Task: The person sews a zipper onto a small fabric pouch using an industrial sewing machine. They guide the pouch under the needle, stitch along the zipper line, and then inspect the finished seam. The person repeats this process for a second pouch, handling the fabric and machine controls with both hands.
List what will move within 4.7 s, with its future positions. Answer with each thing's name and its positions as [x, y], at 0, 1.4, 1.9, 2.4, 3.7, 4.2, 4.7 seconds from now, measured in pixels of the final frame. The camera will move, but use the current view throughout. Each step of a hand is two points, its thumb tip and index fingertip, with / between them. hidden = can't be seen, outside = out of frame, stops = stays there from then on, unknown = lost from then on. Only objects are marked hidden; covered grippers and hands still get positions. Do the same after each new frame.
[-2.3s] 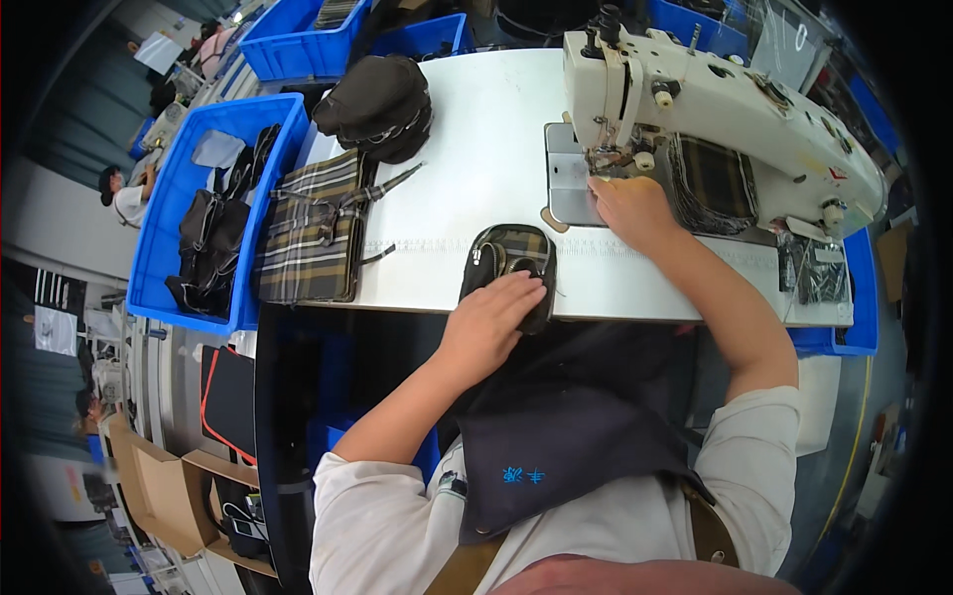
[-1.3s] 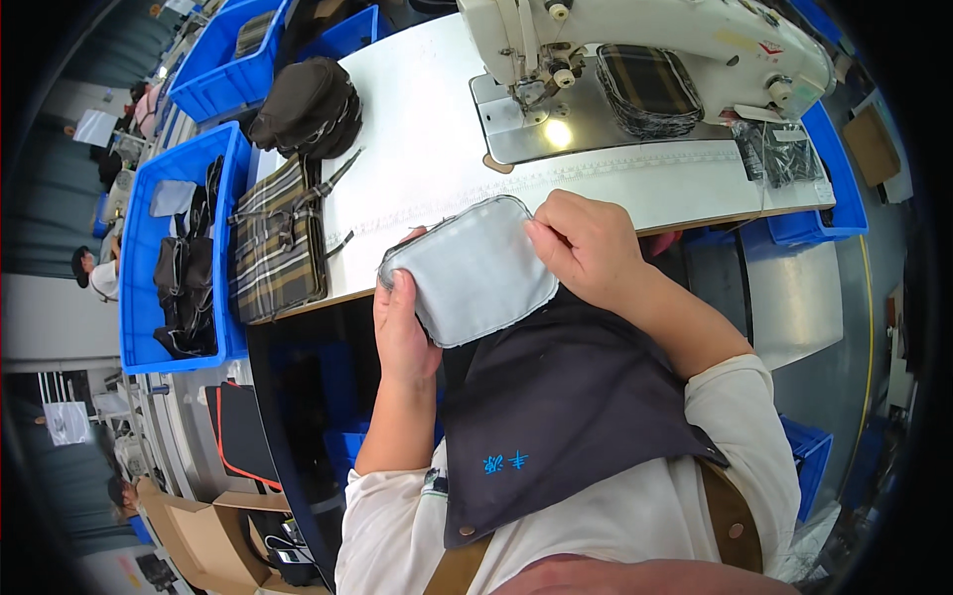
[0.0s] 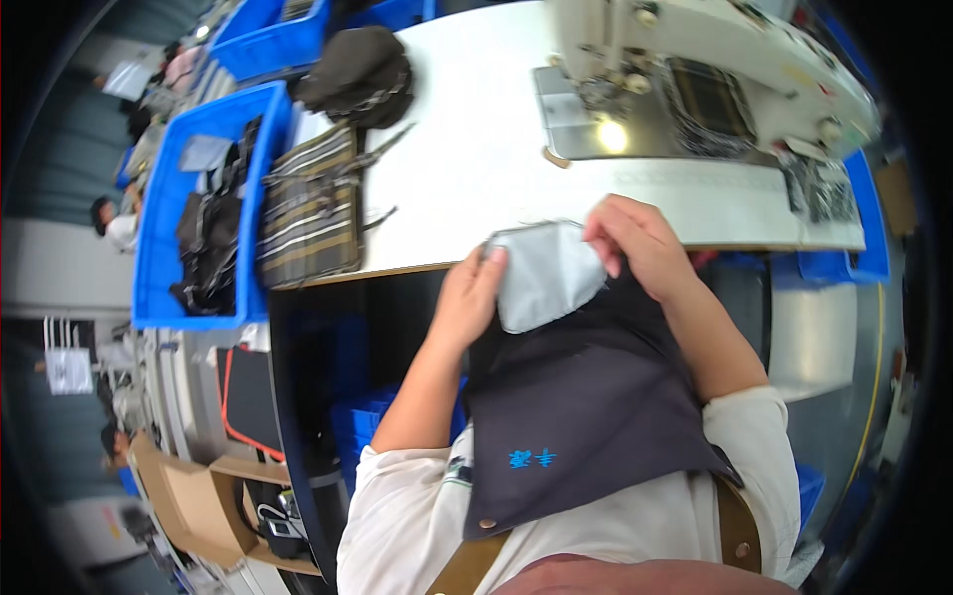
plaid zipper pouch with pale lining: [542, 275] [562, 299] [559, 299] [557, 304] [549, 308] [557, 305] [558, 295]
left hand: [495, 247]/[502, 244] [425, 249]/[507, 247] [532, 255]/[534, 266] [521, 250]/[534, 262] [529, 280]/[523, 273] [512, 264]/[519, 259] [510, 269]/[513, 261]
right hand: [597, 209]/[590, 239] [566, 249]/[574, 259] [559, 269]/[568, 269] [568, 269]/[572, 270] [570, 277]/[565, 264] [568, 269]/[575, 273] [586, 266]/[586, 267]

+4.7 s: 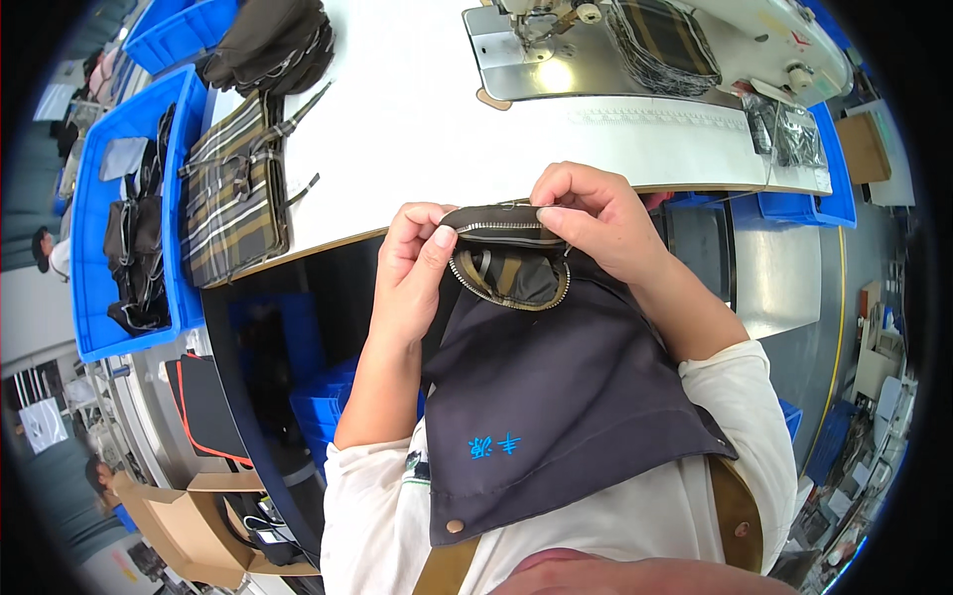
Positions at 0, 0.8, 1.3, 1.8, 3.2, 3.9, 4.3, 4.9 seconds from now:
plaid zipper pouch with pale lining: [506, 253] [513, 249] [506, 240] [504, 238] [524, 278] [530, 277] [525, 273] [524, 269]
left hand: [447, 230]/[449, 220] [500, 254]/[481, 247] [477, 255]/[482, 266] [459, 258]/[481, 281] [493, 256]/[505, 255] [508, 258]/[509, 255] stops
right hand: [536, 217]/[536, 218] [535, 250]/[540, 236] [545, 262]/[548, 256] [544, 266]/[551, 264] [532, 251]/[531, 247] stops

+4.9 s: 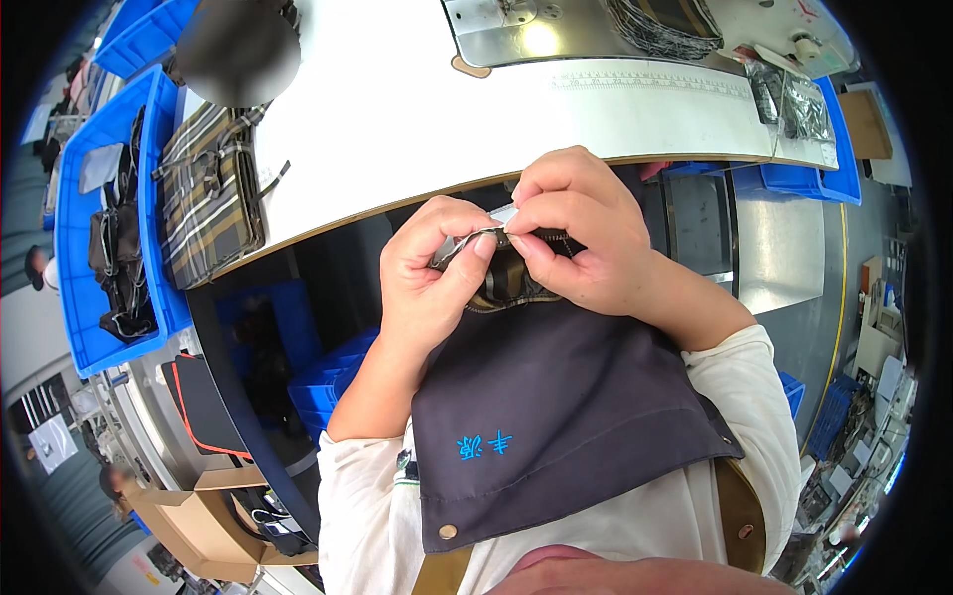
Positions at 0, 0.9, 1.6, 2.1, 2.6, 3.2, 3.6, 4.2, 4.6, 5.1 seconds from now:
plaid zipper pouch with pale lining: [506, 259] [505, 253] [513, 251] [91, 192] [96, 244] hidden hidden hidden hidden hidden
dark brown zippered pouch piece: [235, 42] [235, 42] [235, 42] [235, 42] [235, 42] outside outside [131, 20] [313, 84] [440, 151]
plaid fabric panel: [664, 15] [664, 15] [664, 15] [664, 15] [664, 15] [664, 15] outside outside [498, 114] [465, 81]
left hand: [490, 239]/[493, 234] [476, 237]/[491, 237] [491, 233]/[499, 232] [114, 256]/[120, 234] [212, 151]/[221, 138] [239, 29]/[223, 21] [215, 37]/[197, 32] [112, 87]/[115, 81] [235, 128]/[225, 114] [347, 203]/[283, 146]
right hand: [516, 236]/[521, 227] [531, 237]/[525, 237] [546, 237]/[533, 227] [538, 209]/[528, 197] [530, 202]/[527, 191] [600, 123]/[603, 113] [659, 17]/[673, 13] [683, 8]/[680, 4] [501, 152]/[494, 126] [501, 123]/[463, 142]

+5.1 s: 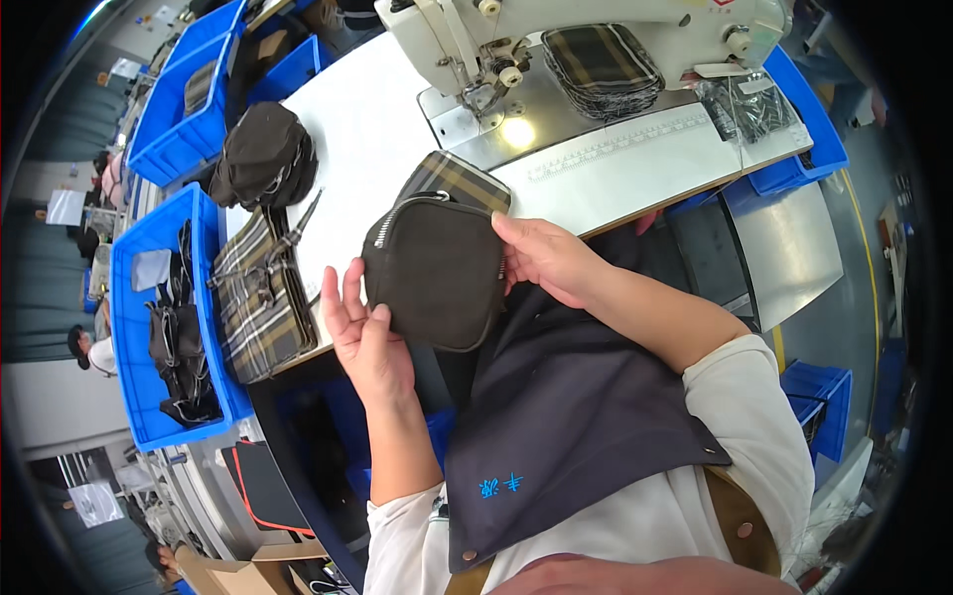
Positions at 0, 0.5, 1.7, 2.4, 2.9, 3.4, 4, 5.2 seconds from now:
dark brown zippered pouch piece: [433, 274] [489, 295] [524, 321] [492, 296] [474, 304] [444, 266] [444, 197] [450, 188]
plaid fabric panel: [454, 190] [454, 190] [454, 190] [454, 190] [454, 190] [444, 190] [499, 190] hidden
left hand: [383, 309]/[324, 266] [446, 286]/[460, 287] [502, 306]/[503, 310] [421, 298]/[437, 286] [425, 285]/[445, 278] [418, 247]/[422, 240] [447, 170]/[450, 170] [448, 161]/[440, 154]
right hand: [491, 226]/[466, 246] [515, 277]/[501, 276] [509, 285]/[503, 290] [540, 231]/[492, 236] [520, 307]/[504, 298] [499, 192]/[478, 180] [508, 198]/[498, 189] [519, 216]/[506, 198]

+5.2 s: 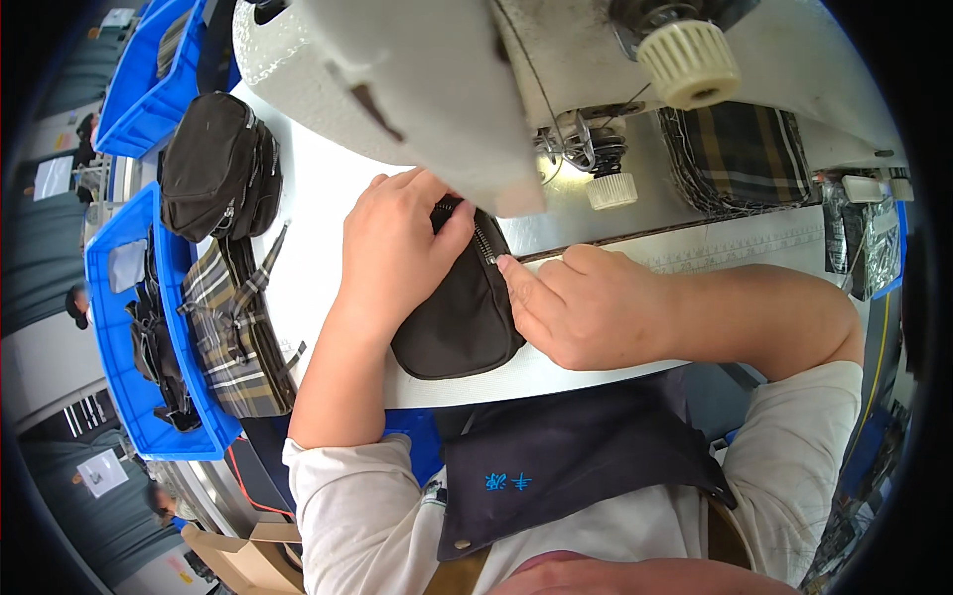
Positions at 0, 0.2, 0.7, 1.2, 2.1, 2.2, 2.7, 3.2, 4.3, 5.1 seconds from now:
dark brown zippered pouch piece: [456, 297] [454, 296] [456, 293] [457, 295] [463, 221] [463, 218] [452, 196] [444, 196] [449, 184] [440, 167]
left hand: [461, 207]/[451, 193] [462, 201]/[452, 191] [463, 194]/[452, 193] [464, 196]/[447, 190] [480, 121]/[483, 97] [474, 122]/[476, 96] [500, 253]/[507, 193] [488, 232]/[491, 193] [505, 226]/[512, 181] [500, 203]/[507, 165]
right hand: [549, 315]/[536, 288] [548, 315]/[536, 290] [545, 314]/[535, 289] [548, 309]/[527, 280] [558, 239]/[547, 208] [553, 239]/[541, 203] [562, 255]/[550, 223] [551, 261]/[538, 220] [546, 272]/[549, 246] [545, 267]/[527, 222]

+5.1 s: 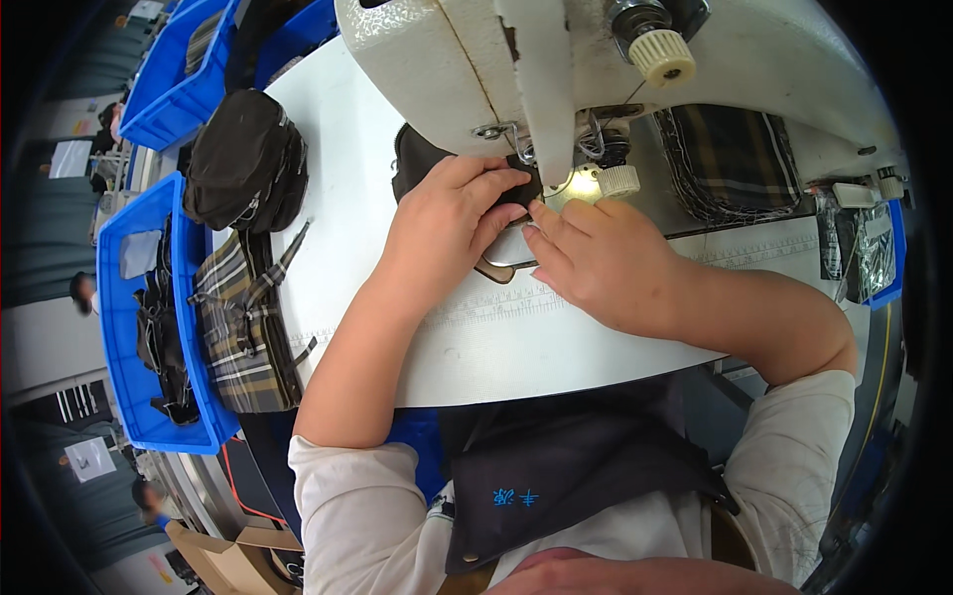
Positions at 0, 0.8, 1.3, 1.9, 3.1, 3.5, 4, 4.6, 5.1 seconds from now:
dark brown zippered pouch piece: [462, 176] [459, 170] [457, 158] [458, 151] [449, 176] [449, 157] [452, 154] [445, 149] [459, 175]
left hand: [516, 212]/[523, 176] [516, 193]/[521, 173] [501, 192]/[482, 179] [512, 198]/[502, 162] [509, 182]/[487, 164] [507, 187]/[495, 160] [506, 190]/[518, 164] [512, 188]/[521, 167] [495, 182]/[504, 167]
right hand: [555, 275]/[540, 232] [557, 267]/[546, 229] [554, 239]/[538, 211] [555, 177]/[550, 170] [530, 191]/[526, 182] [535, 189]/[528, 177] [543, 204]/[532, 197] [548, 201]/[541, 197] [562, 245]/[520, 201]

